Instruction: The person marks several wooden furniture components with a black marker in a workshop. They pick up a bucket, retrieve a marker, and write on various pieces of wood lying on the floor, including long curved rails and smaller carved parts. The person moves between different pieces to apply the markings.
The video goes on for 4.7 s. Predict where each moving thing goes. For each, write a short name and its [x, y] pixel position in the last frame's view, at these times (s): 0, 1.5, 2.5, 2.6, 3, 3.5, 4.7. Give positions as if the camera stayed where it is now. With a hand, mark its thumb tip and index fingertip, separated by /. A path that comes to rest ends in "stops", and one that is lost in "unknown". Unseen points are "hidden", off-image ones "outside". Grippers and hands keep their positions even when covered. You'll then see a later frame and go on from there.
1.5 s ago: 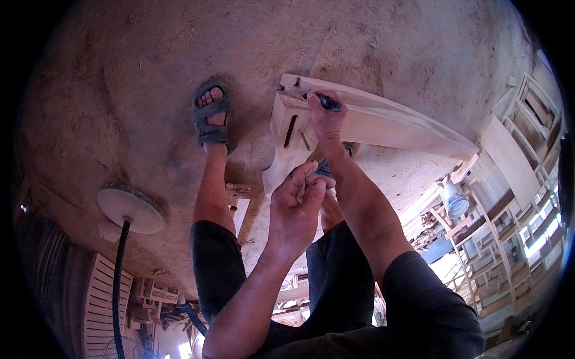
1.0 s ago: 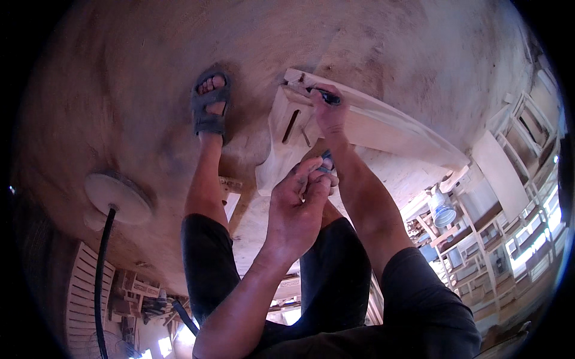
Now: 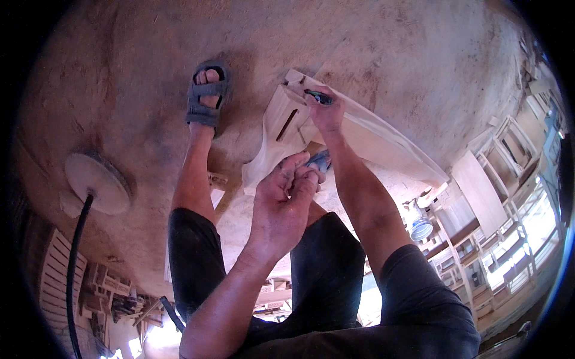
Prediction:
left hand: [311, 176]/[307, 155] [341, 177]/[336, 155] [367, 181]/[359, 163] [369, 181]/[360, 165] [362, 201]/[354, 200] [365, 200]/[363, 175] [379, 203]/[365, 205]

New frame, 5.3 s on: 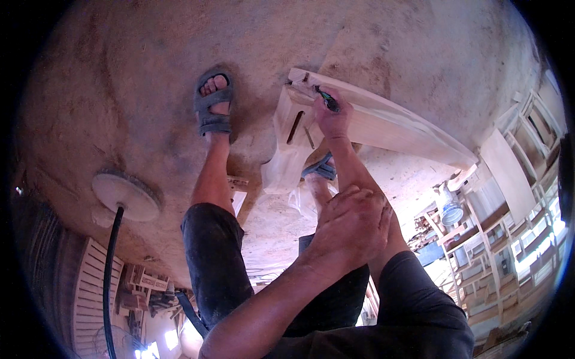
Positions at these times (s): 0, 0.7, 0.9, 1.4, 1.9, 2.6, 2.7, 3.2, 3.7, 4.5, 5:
black marker: [329, 101] [326, 101] [341, 106] [349, 107] [346, 103] [401, 190] [406, 216] [448, 224] [413, 239] [273, 176] [219, 149]
left hand: [387, 210]/[375, 208] [379, 210]/[368, 210] [389, 209]/[380, 208] [389, 211]/[379, 207] [393, 210]/[381, 211] [330, 209]/[320, 209] [320, 218]/[311, 216] [243, 309]/[244, 303] [294, 304]/[291, 299] [295, 251]/[293, 246] [294, 235]/[289, 225]
right hand: [318, 97]/[322, 89] [321, 98]/[323, 91] [330, 100]/[332, 95] [341, 99]/[341, 98] [338, 96]/[337, 94] [394, 184]/[393, 183] [400, 210]/[399, 209] [444, 222]/[442, 218] [406, 240]/[406, 234] [264, 176]/[265, 175] [211, 150]/[210, 148]

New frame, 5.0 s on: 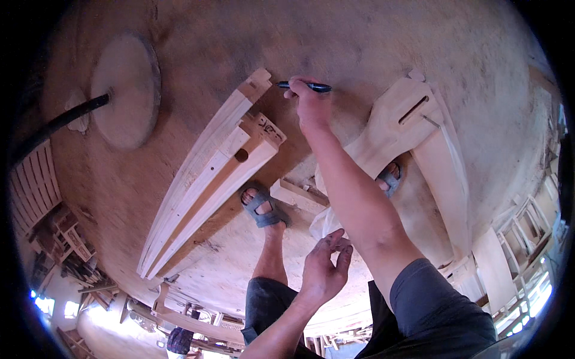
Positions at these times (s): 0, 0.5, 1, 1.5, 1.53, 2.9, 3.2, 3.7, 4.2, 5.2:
black marker: [305, 86] [286, 76] [288, 78] [290, 74] [290, 74] [301, 77] [301, 92] [296, 85] [288, 73] [290, 71]
left hand: [346, 249]/[343, 234] [337, 237]/[329, 220] [338, 234]/[332, 217] [340, 231]/[334, 213] stops
right hand: [295, 81]/[294, 80] [274, 75]/[274, 75] [274, 77]/[274, 74] [277, 74]/[277, 73] [277, 73]/[277, 73] [289, 76]/[289, 72] [287, 90]/[287, 86] [285, 81]/[285, 81] [274, 72]/[275, 71] [277, 71]/[278, 70]

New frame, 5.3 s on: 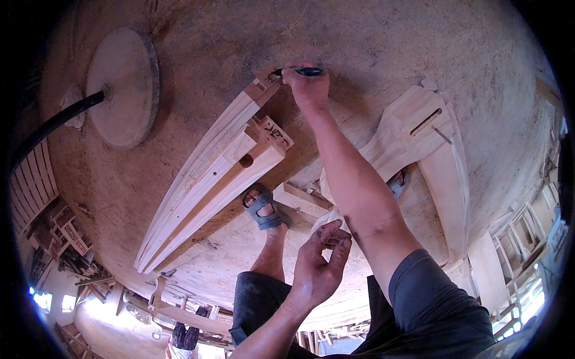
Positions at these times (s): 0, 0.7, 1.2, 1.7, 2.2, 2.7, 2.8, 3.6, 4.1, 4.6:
black marker: [300, 72] [301, 79] [302, 77] [315, 82] [344, 107] [302, 78] [302, 77] [302, 79] [316, 83] [437, 234]
left hand: [346, 244]/[340, 225] [348, 243]/[343, 222] [348, 242]/[342, 222] [355, 246]/[350, 225] [360, 241]/[355, 223] [342, 237]/[338, 219] [342, 236]/[339, 218] [343, 237]/[337, 217] [347, 239]/[342, 219] [336, 271]/[328, 259]
right hand: [286, 71]/[287, 70] [287, 77]/[287, 75] [289, 75]/[288, 75] [302, 79]/[301, 79] [330, 103]/[330, 103] [289, 75]/[289, 75] [288, 73]/[288, 73] [287, 76]/[288, 76] [303, 82]/[304, 78] [425, 233]/[427, 226]

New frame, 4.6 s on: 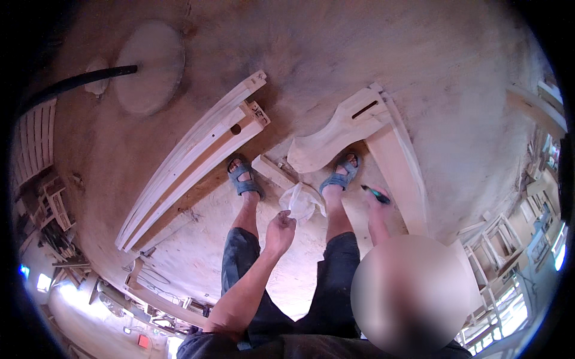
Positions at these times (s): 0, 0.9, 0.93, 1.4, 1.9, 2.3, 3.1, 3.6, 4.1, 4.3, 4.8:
black marker: [376, 194] [431, 257] [429, 259] [414, 259] [381, 271] [287, 317] [135, 314] [129, 300] [123, 292] [124, 290] [128, 289]
left hand: [294, 221]/[288, 213] [358, 268]/[356, 254] [354, 270]/[352, 255] [308, 292]/[302, 275] [284, 315]/[279, 308] [310, 317]/[310, 313] [226, 338]/[225, 334] [174, 334]/[175, 331] [142, 308]/[142, 306] [133, 296]/[133, 295] [132, 292]/[132, 290]
right hand: [366, 192]/[367, 187] [425, 258]/[429, 246] [423, 260]/[427, 249] [408, 266]/[410, 254] [384, 276]/[379, 270] [291, 318]/[283, 312] [142, 317]/[139, 314] [127, 299]/[128, 298] [123, 293]/[124, 292] [123, 291]/[124, 289] [127, 290]/[128, 288]

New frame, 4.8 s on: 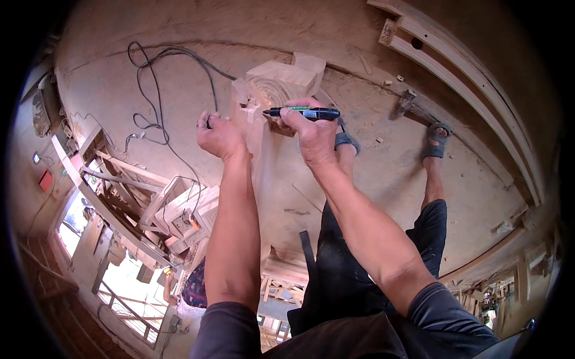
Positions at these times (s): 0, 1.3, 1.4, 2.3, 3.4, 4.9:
black marker: [304, 113] [304, 108] [303, 108] [306, 108] [306, 111] [399, 101]
black marker cap: [209, 122] [212, 123] [212, 123] [209, 123] [211, 123] [224, 124]
left hand: [212, 118]/[208, 111] [215, 119]/[211, 113] [215, 119]/[210, 114] [214, 120]/[211, 114] [214, 119]/[210, 114] [223, 120]/[221, 114]
right hand: [287, 110]/[287, 108] [285, 107]/[286, 105] [286, 107]/[286, 105] [288, 108]/[286, 109] [294, 107]/[288, 106] [386, 97]/[386, 93]

